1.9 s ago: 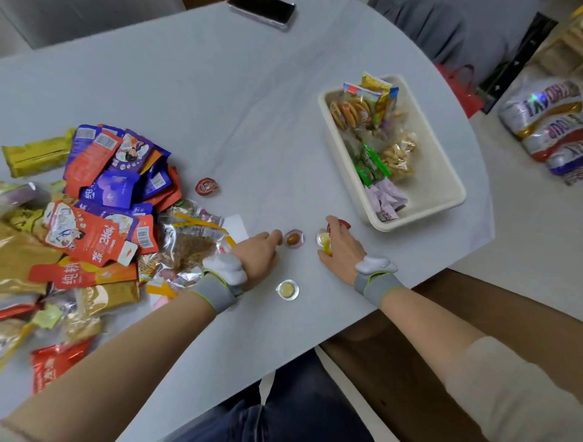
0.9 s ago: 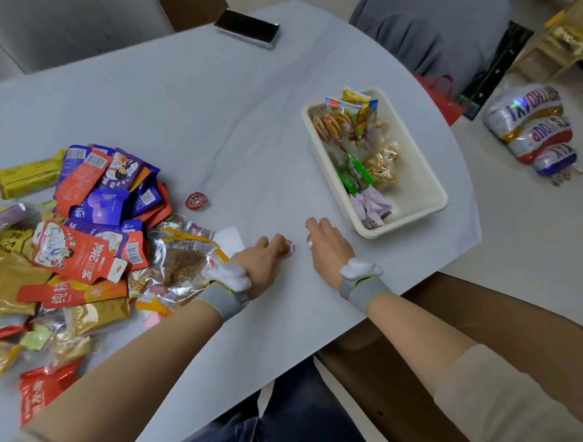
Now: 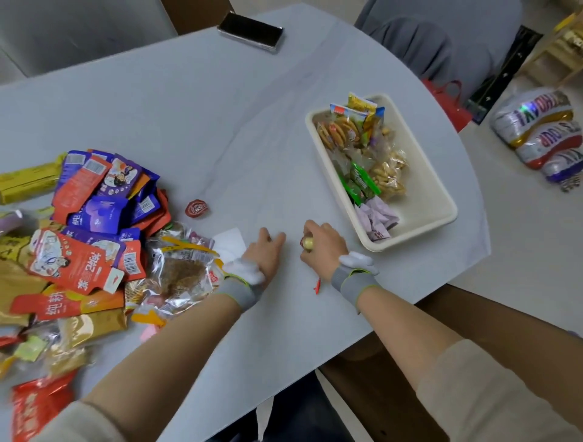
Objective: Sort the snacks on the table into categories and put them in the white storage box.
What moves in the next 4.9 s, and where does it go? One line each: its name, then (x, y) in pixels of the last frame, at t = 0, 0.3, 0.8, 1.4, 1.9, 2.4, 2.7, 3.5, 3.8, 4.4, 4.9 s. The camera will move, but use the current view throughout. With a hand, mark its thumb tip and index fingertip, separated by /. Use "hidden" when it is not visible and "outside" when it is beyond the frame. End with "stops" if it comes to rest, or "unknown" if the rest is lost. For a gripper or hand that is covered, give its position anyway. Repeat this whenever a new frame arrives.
pale yellow candy in clear wrapper: hidden hidden (186, 251) hidden hidden (356, 189) hidden hidden hidden (353, 188) (351, 190)
round yellow candy in clear wrapper: (307, 242) (234, 205) (258, 206) (291, 208) (406, 190) hidden hidden hidden hidden hidden hidden
round red-wrapped candy: (197, 209) (197, 209) (236, 205) (293, 198) hidden hidden hidden hidden hidden (415, 183) (415, 183)
small red candy packet: (318, 286) (318, 286) (318, 286) (310, 251) (301, 217) (365, 186) (367, 187) (369, 194) (366, 189) (363, 188) (361, 190)
left hand: (267, 250)/(278, 239) (188, 206)/(181, 208) (193, 242)/(192, 241) (309, 272)/(317, 251) (296, 231)/(295, 222) (362, 194)/(358, 185) (364, 193)/(361, 184) (366, 199)/(367, 189) (365, 193)/(363, 184) (358, 195)/(361, 186) (357, 196)/(359, 187)
right hand: (305, 246)/(303, 237) (234, 216)/(230, 201) (197, 232)/(186, 219) (285, 215)/(284, 200) (397, 199)/(400, 188) (417, 205)/(427, 197) (396, 206)/(406, 201) (403, 198)/(398, 197) (413, 205)/(399, 213) (393, 209)/(396, 197) (390, 207)/(391, 206)

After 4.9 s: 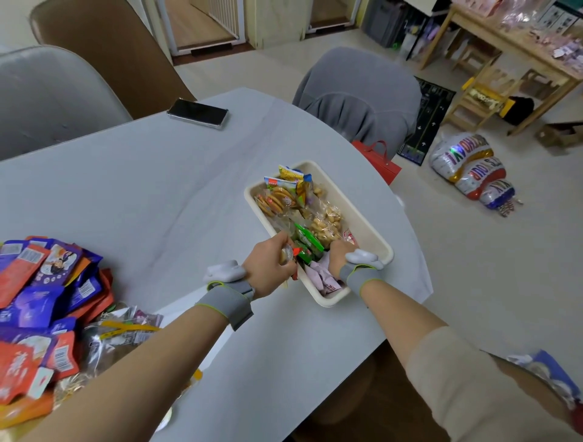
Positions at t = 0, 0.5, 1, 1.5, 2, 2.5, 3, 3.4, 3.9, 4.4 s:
pale yellow candy in clear wrapper: (285, 254) (284, 254) (283, 254) (283, 252) (288, 251) (333, 228) (341, 244) (348, 255) (355, 267) (355, 267)
small red candy packet: (296, 252) (295, 252) (294, 252) (294, 249) (299, 248) (345, 227) (355, 245) (363, 258) (358, 254) (358, 254)
left hand: (293, 259)/(292, 251) (292, 260)/(292, 250) (292, 258)/(290, 249) (292, 257)/(290, 247) (296, 255)/(294, 247) (349, 231)/(338, 227) (363, 262)/(358, 259) (358, 248)/(360, 251) unknown
right hand: (333, 261)/(335, 258) (330, 264)/(329, 261) (337, 260)/(334, 260) (336, 260)/(330, 256) (333, 271)/(334, 275) (300, 267)/(317, 265) (309, 266)/(315, 269) (302, 266)/(324, 260) (303, 267)/(313, 263) (305, 263)/(322, 264)

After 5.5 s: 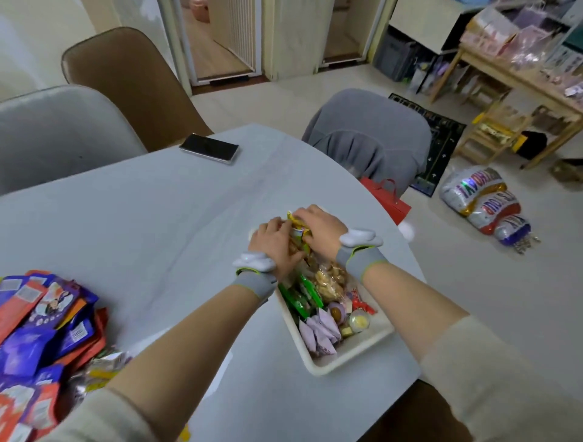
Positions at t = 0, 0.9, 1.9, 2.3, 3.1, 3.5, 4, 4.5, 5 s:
clear jerky bag with yellow edges: hidden outside outside outside (87, 422) (95, 438) outside stops
small yellow-lidded jelly cup: outside outside outside outside outside outside (198, 435) (265, 404) (344, 367)
left hand: (304, 250)/(291, 220) (203, 271)/(201, 257) outside/(119, 438) outside/(105, 436) outside/(42, 413) outside/(57, 431) (230, 392)/(236, 388) (249, 370)/(252, 366) (233, 378)/(236, 373)
right hand: (310, 232)/(296, 216) (264, 234)/(265, 228) (171, 428)/(177, 385) (149, 440)/(168, 406) outside/(113, 436) outside (340, 313)/(337, 295) (343, 305)/(354, 277) (359, 299)/(356, 294)

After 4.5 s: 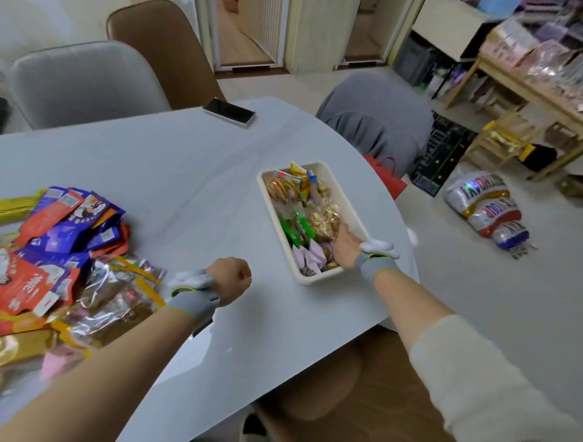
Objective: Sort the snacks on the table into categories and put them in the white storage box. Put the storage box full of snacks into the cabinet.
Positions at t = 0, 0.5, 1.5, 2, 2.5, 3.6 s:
white storage box with snacks: (312, 222) (312, 222) (304, 220) (172, 203) outside hidden
small yellow-lidded jelly cup: (258, 285) (324, 253) (324, 253) hidden hidden hidden
left hand: (247, 275)/(249, 276) (232, 277)/(235, 278) (245, 289)/(247, 289) (81, 262)/(100, 266) outside unknown
right hand: (333, 245)/(345, 225) (346, 232)/(344, 231) (345, 261)/(341, 251) (255, 244)/(250, 236) outside unknown

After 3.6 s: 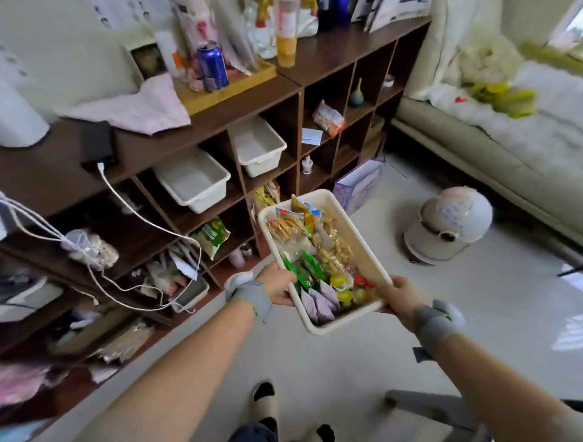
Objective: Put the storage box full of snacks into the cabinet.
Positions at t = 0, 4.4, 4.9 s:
white storage box with snacks: (324, 261) hidden (193, 183)
empty white storage box: (192, 178) (217, 259) (246, 230)
left hand: (292, 282)/(295, 274) (193, 247)/(191, 251) (228, 209)/(228, 217)

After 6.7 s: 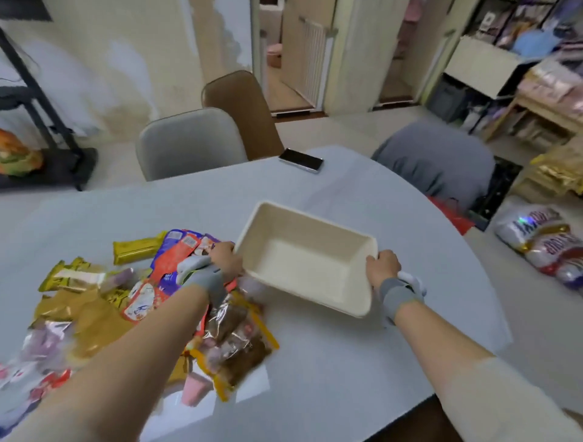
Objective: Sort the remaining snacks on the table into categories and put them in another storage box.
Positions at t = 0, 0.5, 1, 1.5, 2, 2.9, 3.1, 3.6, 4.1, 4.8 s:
empty white storage box: (306, 258) (319, 251) (327, 241) stops
red snack pouch with cartoon: (144, 301) (144, 301) (144, 301) (154, 300) (151, 292) (144, 262) (117, 249) (59, 296) (53, 303) (47, 333)
red snack pouch with barcode: (175, 255) (175, 255) (175, 255) (172, 259) (178, 256) (177, 268) (146, 255) (92, 298) (86, 304) (80, 330)
purple snack pouch: hidden hidden hidden hidden hidden (139, 285) (143, 287) (154, 292) (147, 291) (157, 297)
left hand: (236, 260)/(241, 259) (261, 258)/(264, 261) (164, 265)/(170, 268) (161, 304)/(168, 273) (158, 302)/(163, 268) (160, 238)/(181, 248) (158, 247)/(167, 253) (107, 290)/(112, 293) (106, 308)/(112, 296) (87, 316)/(105, 313)
right hand: (372, 258)/(373, 264) (352, 227)/(370, 216) (225, 224)/(220, 224) (181, 262)/(169, 245) (184, 265)/(182, 246) (169, 226)/(146, 250) (164, 229)/(130, 255) (161, 318)/(178, 280) (165, 310)/(167, 277) (160, 324)/(176, 297)

